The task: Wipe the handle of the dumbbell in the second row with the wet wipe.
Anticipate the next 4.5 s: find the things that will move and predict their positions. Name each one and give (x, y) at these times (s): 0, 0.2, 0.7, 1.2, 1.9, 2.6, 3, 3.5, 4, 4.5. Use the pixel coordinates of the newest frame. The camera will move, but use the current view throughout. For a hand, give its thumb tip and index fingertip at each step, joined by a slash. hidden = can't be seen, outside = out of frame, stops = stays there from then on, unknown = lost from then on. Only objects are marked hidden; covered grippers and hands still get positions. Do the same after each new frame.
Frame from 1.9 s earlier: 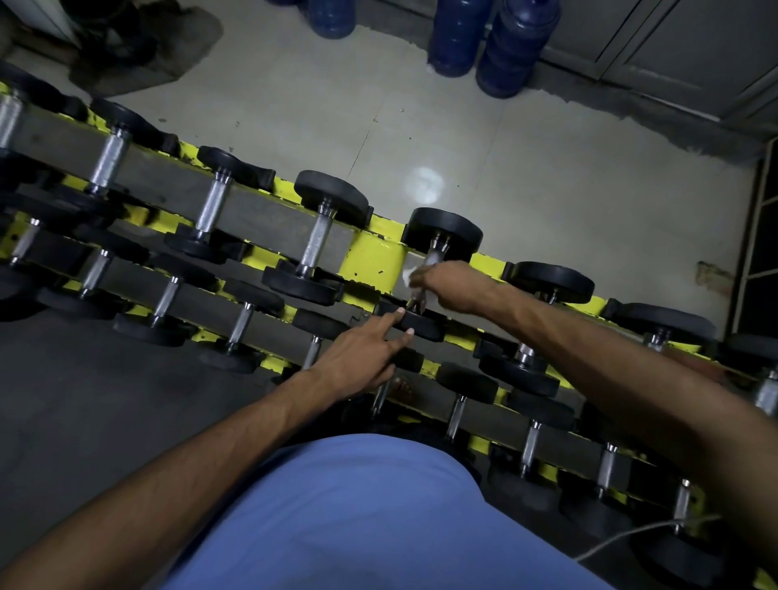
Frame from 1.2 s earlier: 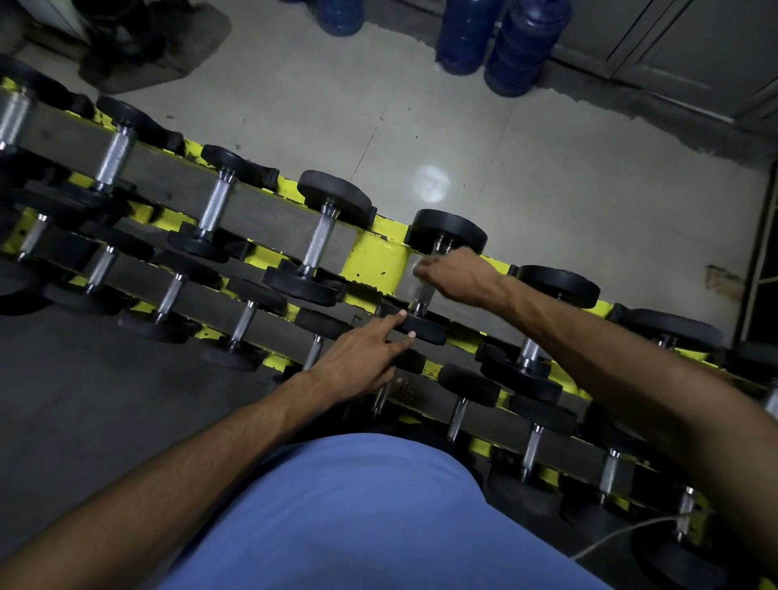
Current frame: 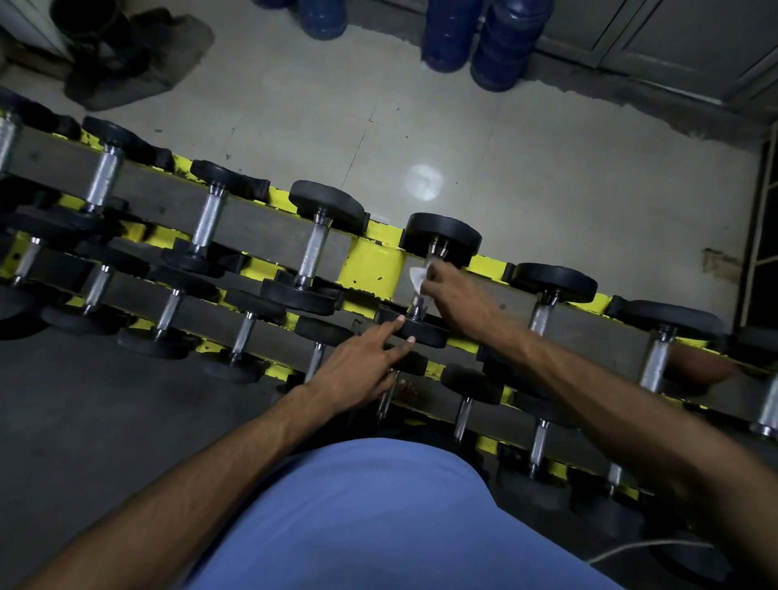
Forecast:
white wet wipe: (418, 279) (432, 301) (438, 274) (422, 248) (420, 251) (415, 264) (419, 285) (425, 311) (420, 270) (434, 261)
right hand: (435, 297)/(429, 293) (435, 305)/(435, 299) (446, 267)/(439, 252) (429, 269)/(426, 252) (448, 262)/(429, 255) (428, 273)/(422, 271) (414, 298)/(415, 298) (431, 314)/(431, 310) (437, 283)/(432, 265) (439, 269)/(441, 263)

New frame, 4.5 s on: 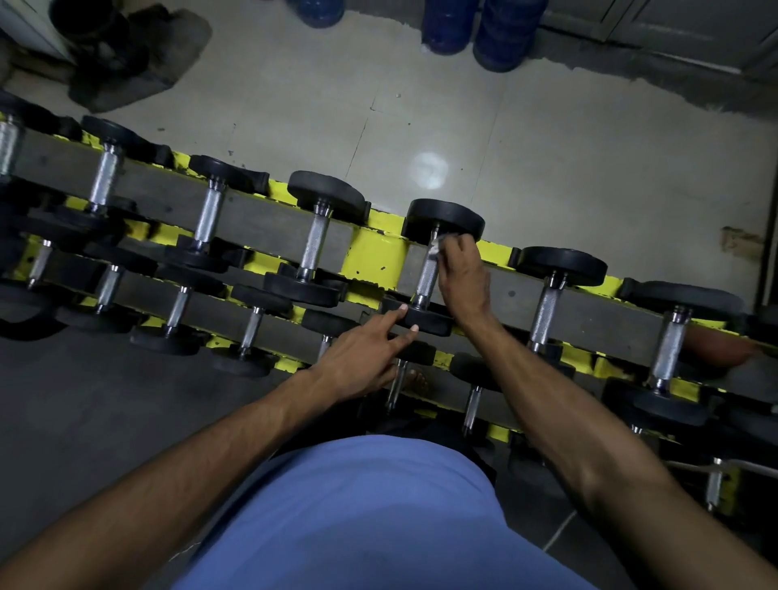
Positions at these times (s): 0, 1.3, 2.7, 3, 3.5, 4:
white wet wipe: (436, 248) (411, 290) (440, 248) (426, 236) (440, 272) (455, 309)
left hand: (400, 362)/(418, 318) (400, 362)/(418, 319) (399, 360)/(418, 317) (398, 360)/(417, 318) (401, 357)/(417, 325) (424, 373)/(441, 339)
right hand: (442, 256)/(444, 250) (419, 296)/(424, 298) (441, 252)/(443, 250) (439, 261)/(434, 234) (415, 293)/(413, 296) (456, 308)/(455, 304)

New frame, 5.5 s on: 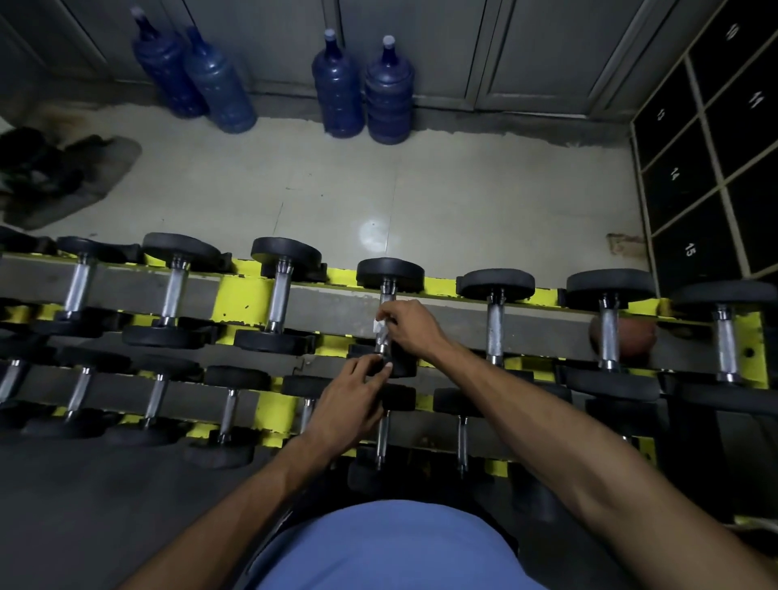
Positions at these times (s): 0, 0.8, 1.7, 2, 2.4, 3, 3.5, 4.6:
white wet wipe: (381, 328) (378, 315) (374, 343) (378, 333) (384, 320) (393, 302) (400, 305) (397, 342)
right hand: (394, 321)/(381, 319) (391, 330)/(370, 321) (380, 338)/(368, 331) (384, 323)/(384, 319) (392, 308)/(385, 303) (398, 304)/(402, 303) (399, 302)/(393, 298) (398, 341)/(393, 341)

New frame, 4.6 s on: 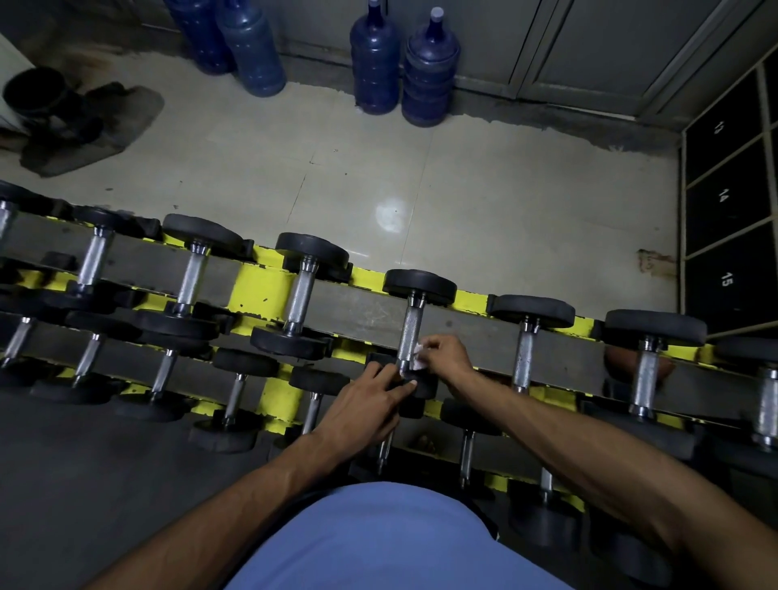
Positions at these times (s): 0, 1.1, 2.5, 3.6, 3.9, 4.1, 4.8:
white wet wipe: (418, 358) (398, 327) (403, 368) (398, 323) (419, 356) (427, 328) (405, 313)
left hand: (396, 412)/(412, 377) (389, 417)/(407, 377) (388, 408)/(404, 375) (386, 405)/(397, 381) (386, 405)/(395, 384) (386, 405)/(395, 384) (390, 400)/(398, 378)
right hand: (419, 356)/(414, 356) (405, 333)/(398, 329) (406, 366)/(409, 366) (422, 332)/(415, 330) (425, 359)/(421, 355) (427, 322)/(420, 309) (428, 322)/(412, 308)

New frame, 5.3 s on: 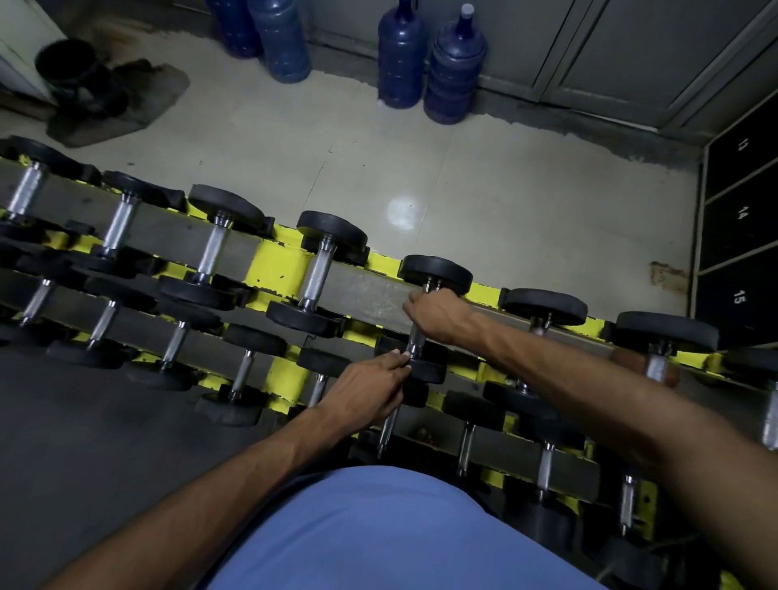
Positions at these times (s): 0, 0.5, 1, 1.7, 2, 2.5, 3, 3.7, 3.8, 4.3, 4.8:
white wet wipe: (408, 307) (412, 313) (416, 320) (439, 306) (438, 314) (434, 328) (442, 307) (436, 305) (439, 292) (406, 329) hidden
right hand: (416, 309)/(416, 304) (424, 324)/(415, 324) (441, 327)/(413, 315) (445, 304)/(438, 309) (441, 313)/(432, 307) (432, 329)/(414, 329) (441, 309)/(431, 299) (437, 306)/(430, 310) (440, 297)/(436, 303) (410, 322)/(411, 317) (400, 345)/(408, 347)

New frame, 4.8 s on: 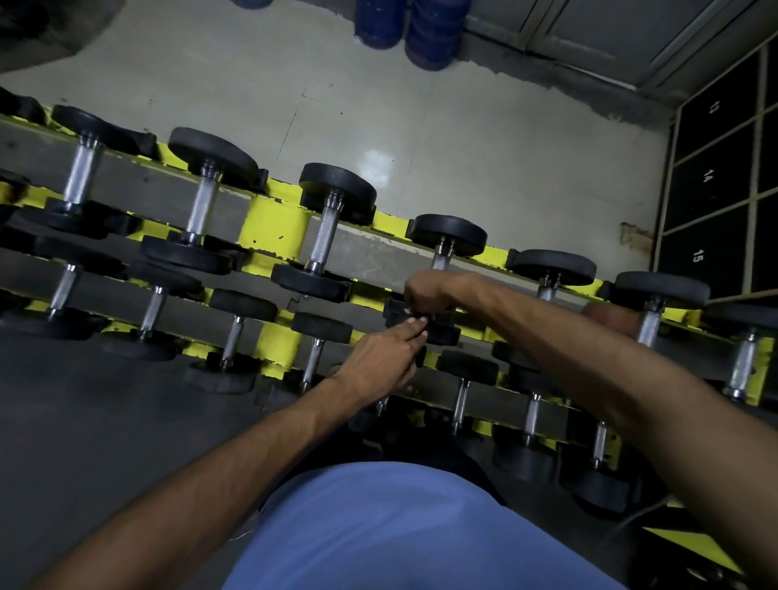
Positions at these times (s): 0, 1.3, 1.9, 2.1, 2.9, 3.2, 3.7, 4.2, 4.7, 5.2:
white wet wipe: hidden hidden (431, 294) (441, 294) (445, 264) (433, 258) (435, 283) (437, 307) (448, 275) hidden
left hand: (412, 356)/(426, 327) (428, 369)/(426, 355) (432, 377)/(436, 335) (433, 375)/(440, 330) (428, 375)/(442, 325) (430, 367)/(446, 319) (431, 373)/(437, 327) (423, 381)/(433, 333) (426, 373)/(437, 327) (427, 370)/(439, 324)
right hand: (415, 309)/(422, 310) (432, 304)/(430, 302) (438, 315)/(435, 305) (447, 297)/(447, 294) (452, 263)/(453, 263) (447, 270)/(438, 251) (419, 306)/(417, 308) (443, 314)/(438, 311) (447, 271)/(447, 258) (431, 285)/(422, 276)

